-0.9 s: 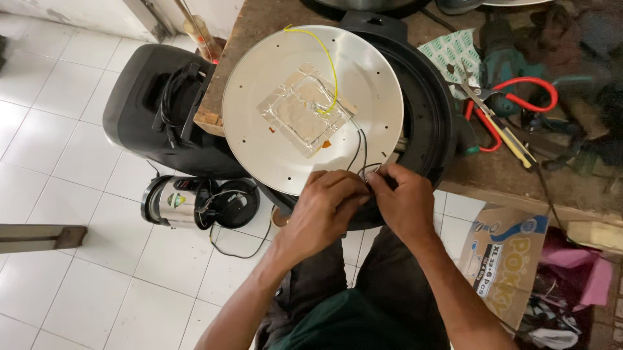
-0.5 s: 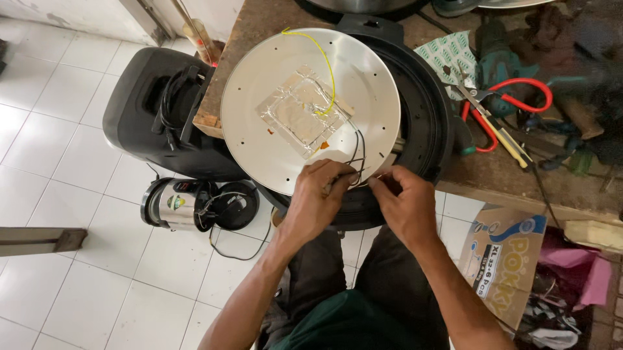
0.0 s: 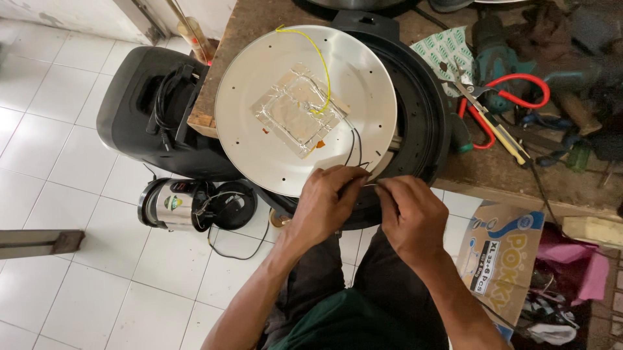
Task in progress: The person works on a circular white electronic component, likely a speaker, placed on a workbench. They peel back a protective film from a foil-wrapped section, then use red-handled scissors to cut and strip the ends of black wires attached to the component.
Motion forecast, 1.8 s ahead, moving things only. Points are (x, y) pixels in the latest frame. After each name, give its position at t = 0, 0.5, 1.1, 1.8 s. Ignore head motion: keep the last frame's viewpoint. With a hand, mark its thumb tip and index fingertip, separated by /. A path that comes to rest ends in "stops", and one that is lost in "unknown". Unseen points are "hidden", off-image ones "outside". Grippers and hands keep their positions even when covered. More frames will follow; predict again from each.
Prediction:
left hand: (362, 181)/(370, 174) (367, 186)/(374, 180) (369, 187)/(376, 181) (367, 182)/(375, 185)

